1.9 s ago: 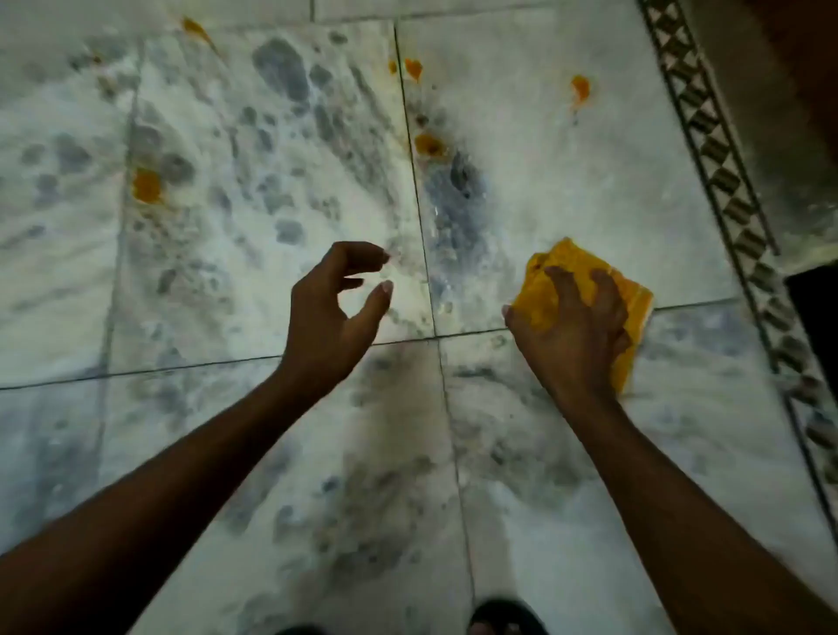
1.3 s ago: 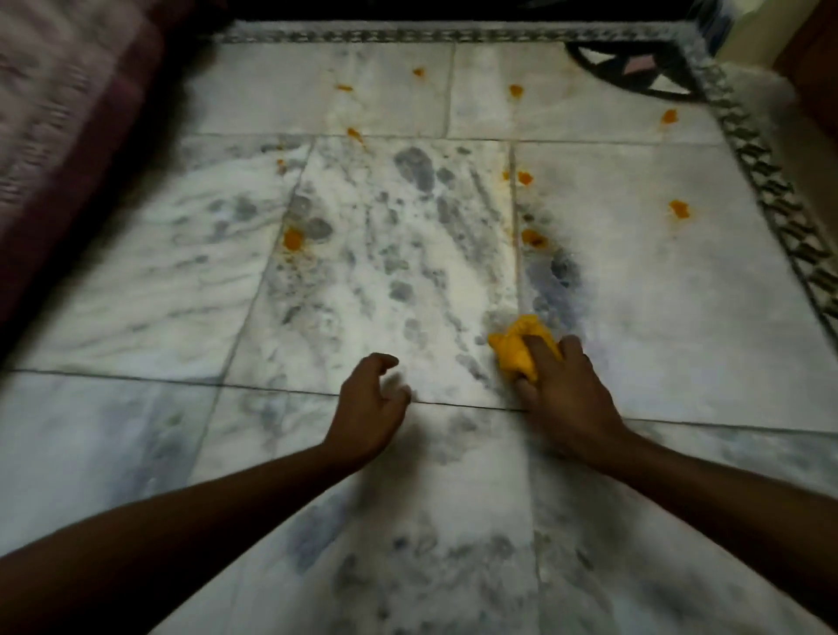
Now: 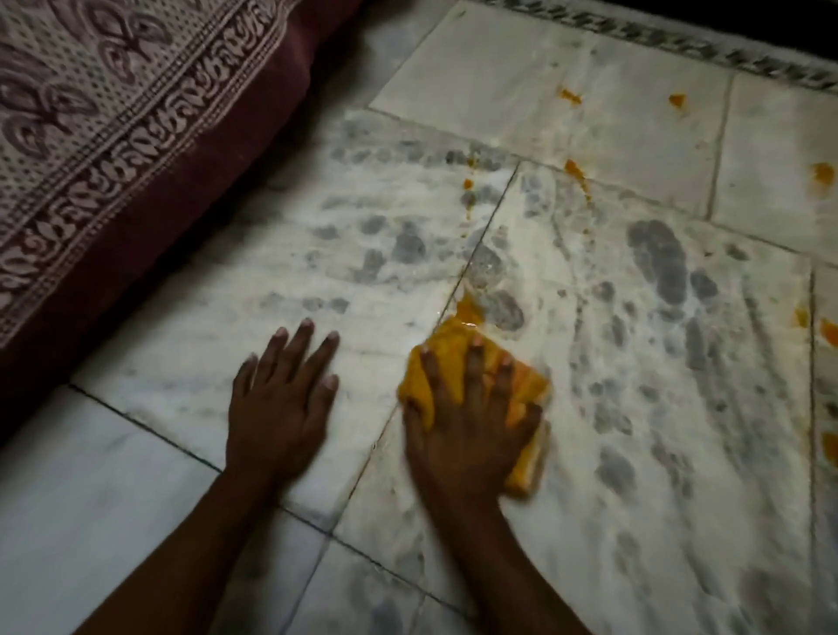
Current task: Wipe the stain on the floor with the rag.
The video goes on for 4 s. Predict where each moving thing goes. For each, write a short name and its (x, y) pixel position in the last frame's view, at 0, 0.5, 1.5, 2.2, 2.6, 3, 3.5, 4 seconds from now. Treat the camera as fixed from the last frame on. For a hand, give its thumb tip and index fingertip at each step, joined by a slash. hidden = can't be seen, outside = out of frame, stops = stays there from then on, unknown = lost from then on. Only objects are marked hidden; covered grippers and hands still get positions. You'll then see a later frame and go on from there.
yellow-orange cloth rag: (477, 399) (427, 375) (458, 365) (508, 276) (518, 267) (500, 273) (516, 247) (489, 220)
left hand: (327, 376)/(327, 331) (322, 377)/(320, 332) (318, 329)/(314, 288) (322, 330)/(317, 290) (362, 256)/(364, 226) stops
right hand: (409, 403)/(434, 351) (368, 398)/(377, 339) (409, 406)/(414, 347) (445, 269)/(472, 236) (458, 264)/(482, 229) (445, 290)/(462, 244) (460, 250)/(487, 213) (430, 226)/(454, 192)

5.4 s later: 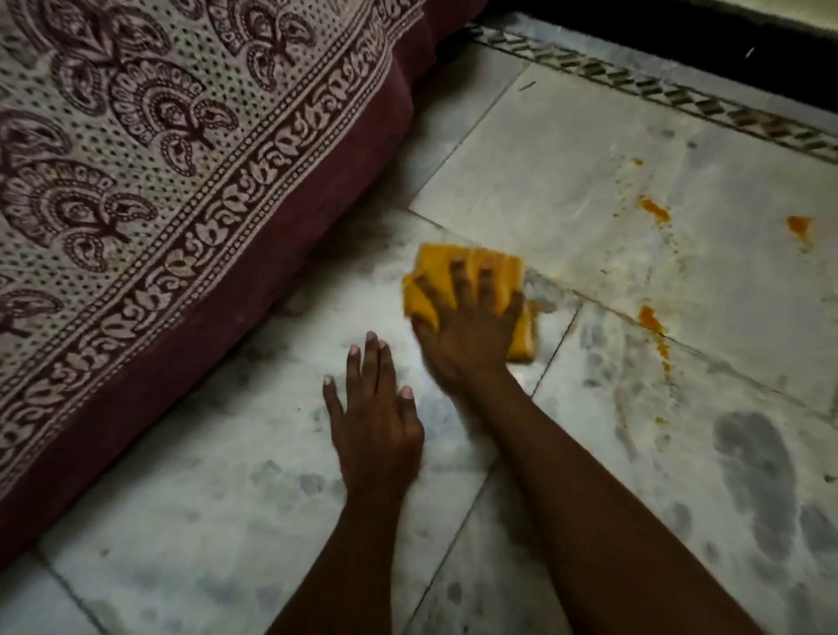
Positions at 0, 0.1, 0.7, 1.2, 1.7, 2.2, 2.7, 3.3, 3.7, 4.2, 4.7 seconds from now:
yellow-orange cloth rag: (470, 299) (461, 356) (537, 359) (560, 376) (611, 385) (669, 383) (652, 351) (582, 340) (585, 303) (565, 276) (632, 281)
left hand: (399, 391)/(376, 345) (397, 394)/(375, 350) (401, 394)/(374, 348) (400, 393)/(375, 347) (412, 407)/(401, 360) (514, 394)/(505, 335) (510, 382)/(504, 336) (510, 381)/(505, 333) (506, 381)/(498, 332) stops
right hand: (419, 316)/(430, 276) (423, 397)/(417, 347) (494, 386)/(495, 335) (513, 396)/(521, 346) (551, 392)/(572, 344) (600, 384)/(625, 341) (580, 349)/(602, 311) (533, 370)/(536, 324) (531, 312)/(544, 275) (516, 288)/(527, 254) (566, 281)/(594, 245)

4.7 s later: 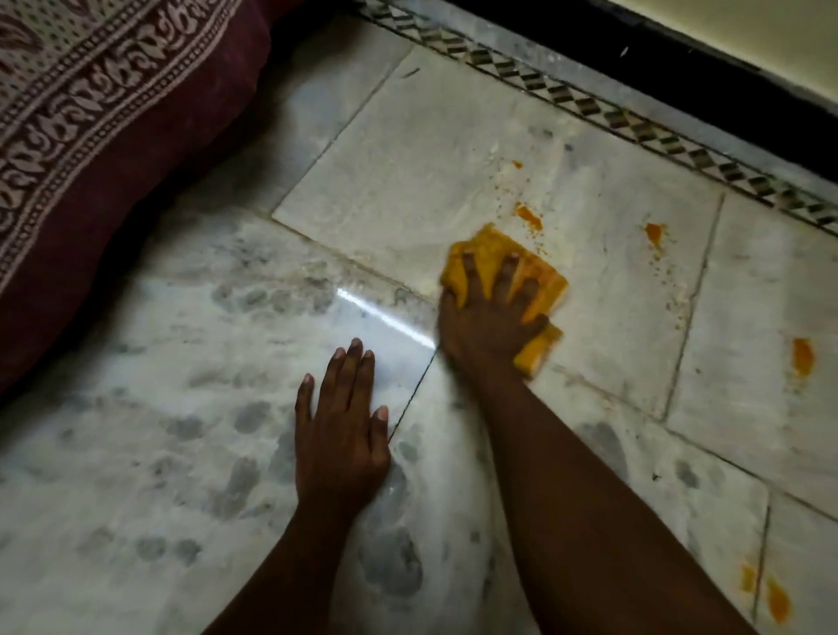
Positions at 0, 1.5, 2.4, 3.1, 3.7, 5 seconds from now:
yellow-orange cloth rag: (504, 293) (510, 216) (528, 166) (458, 147) (502, 201) (497, 111)
left hand: (376, 412)/(363, 355) (393, 300)/(368, 259) (391, 299)/(365, 257) (393, 298)/(369, 257) (395, 297)/(371, 259) (456, 257)/(445, 217)
right hand: (442, 294)/(470, 256) (453, 213)/(475, 185) (479, 165)/(497, 144) (419, 163)/(426, 136) (470, 230)/(465, 198) (446, 111)/(458, 94)

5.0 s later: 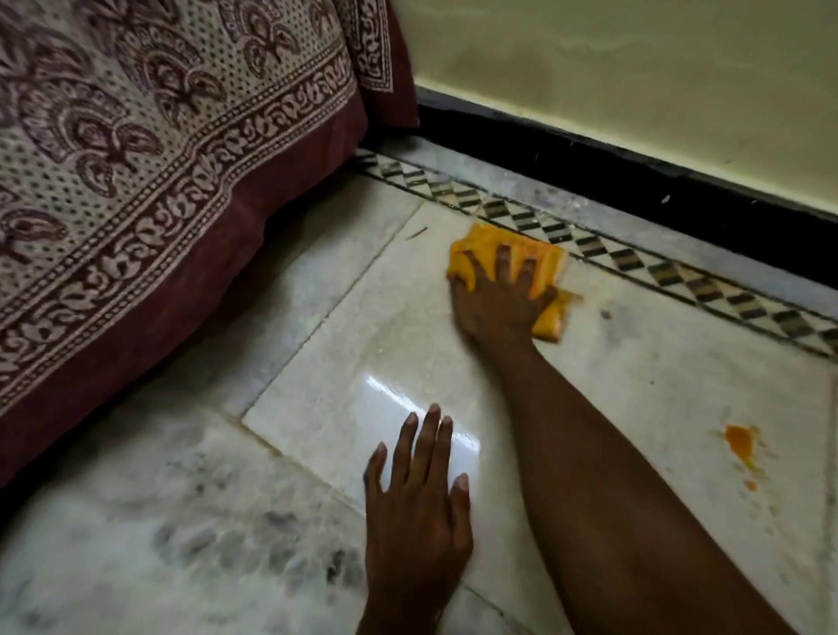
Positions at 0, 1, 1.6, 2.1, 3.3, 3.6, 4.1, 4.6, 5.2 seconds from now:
yellow-orange cloth rag: (512, 275) (616, 356) (713, 496) (656, 485) outside (732, 568) outside outside outside
left hand: (458, 479)/(445, 421) (454, 473)/(442, 420) (510, 534)/(505, 472) (560, 555)/(555, 488) (562, 555)/(563, 487) (565, 559)/(564, 486) (569, 563)/(571, 490) (576, 573)/(573, 497) outside/(624, 622)
right hand: (452, 280)/(468, 255) (555, 361)/(571, 330) (664, 530)/(659, 461) (629, 549)/(598, 478) outside (664, 607)/(670, 537) outside outside outside

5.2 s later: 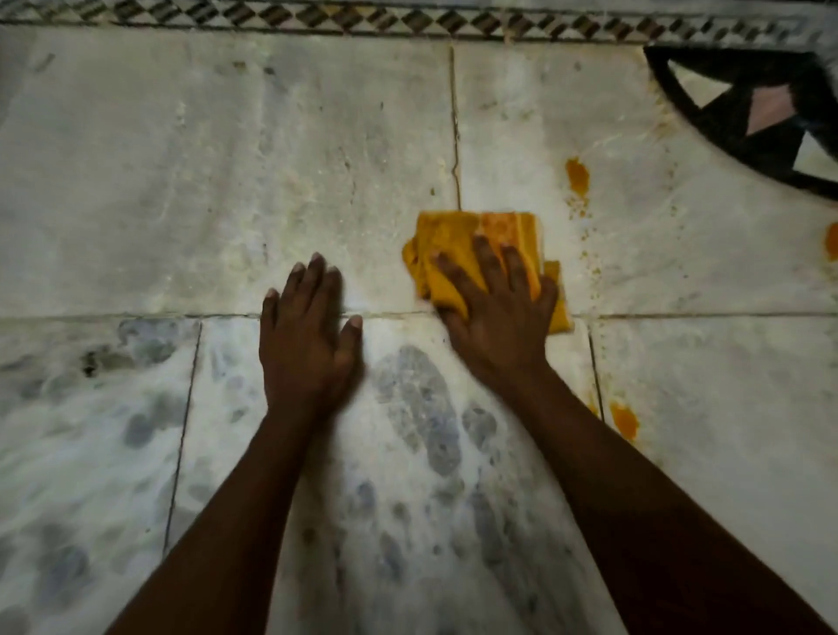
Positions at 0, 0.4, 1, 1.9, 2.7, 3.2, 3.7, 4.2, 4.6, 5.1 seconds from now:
yellow-orange cloth rag: (483, 268) (502, 293) (481, 284) (489, 404) (546, 598) outside outside outside outside outside
left hand: (355, 317)/(331, 269) (350, 312)/(330, 264) (350, 315)/(328, 261) (354, 490)/(342, 428) (413, 619)/(374, 543) (417, 632)/(376, 544) outside/(391, 559) outside/(425, 593) outside/(535, 628) outside
right hand: (440, 302)/(446, 253) (469, 342)/(464, 286) (427, 318)/(432, 268) (466, 465)/(444, 403) outside/(496, 605) outside outside outside outside outside

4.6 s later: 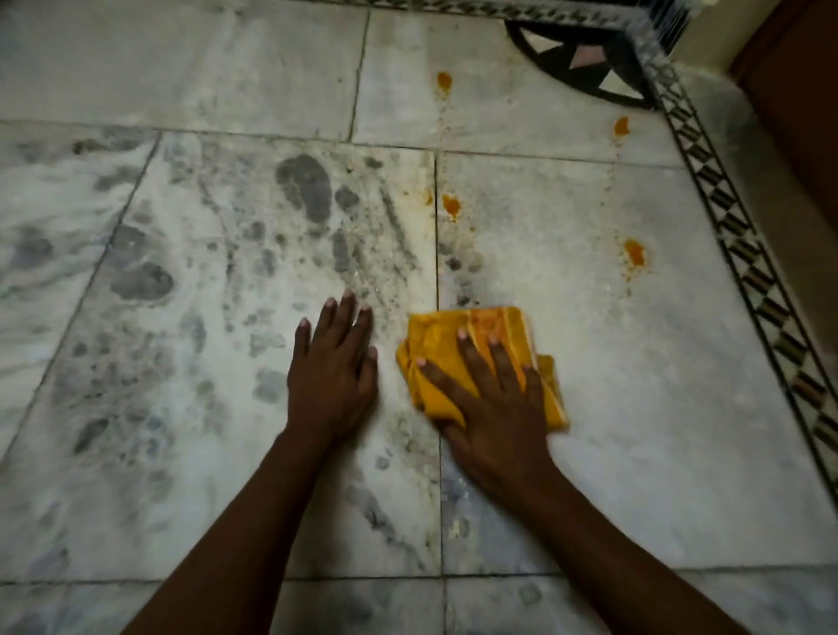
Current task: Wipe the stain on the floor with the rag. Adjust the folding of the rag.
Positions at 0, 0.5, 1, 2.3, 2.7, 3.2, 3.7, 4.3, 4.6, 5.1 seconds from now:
yellow-orange cloth rag: (477, 368) (502, 396) (495, 392) (485, 358) (523, 374) (531, 400) (569, 446) (623, 416) (630, 416) (589, 413)
left hand: (371, 346)/(364, 307) (380, 378)/(364, 328) (380, 385)/(357, 343) (406, 362)/(412, 333) (481, 321)/(483, 300) (524, 343)/(542, 320) (597, 238)/(566, 198) (514, 357)/(497, 408) (576, 370)/(553, 402) (533, 357)/(495, 339)
right hand: (436, 418)/(432, 360) (457, 448)/(455, 388) (454, 450)/(450, 389) (513, 317)/(483, 332) (594, 265)/(551, 281) (596, 304)/(548, 298) (562, 396)/(545, 359) (686, 323)/(608, 319) (720, 298)/(601, 324) (651, 372)/(610, 306)

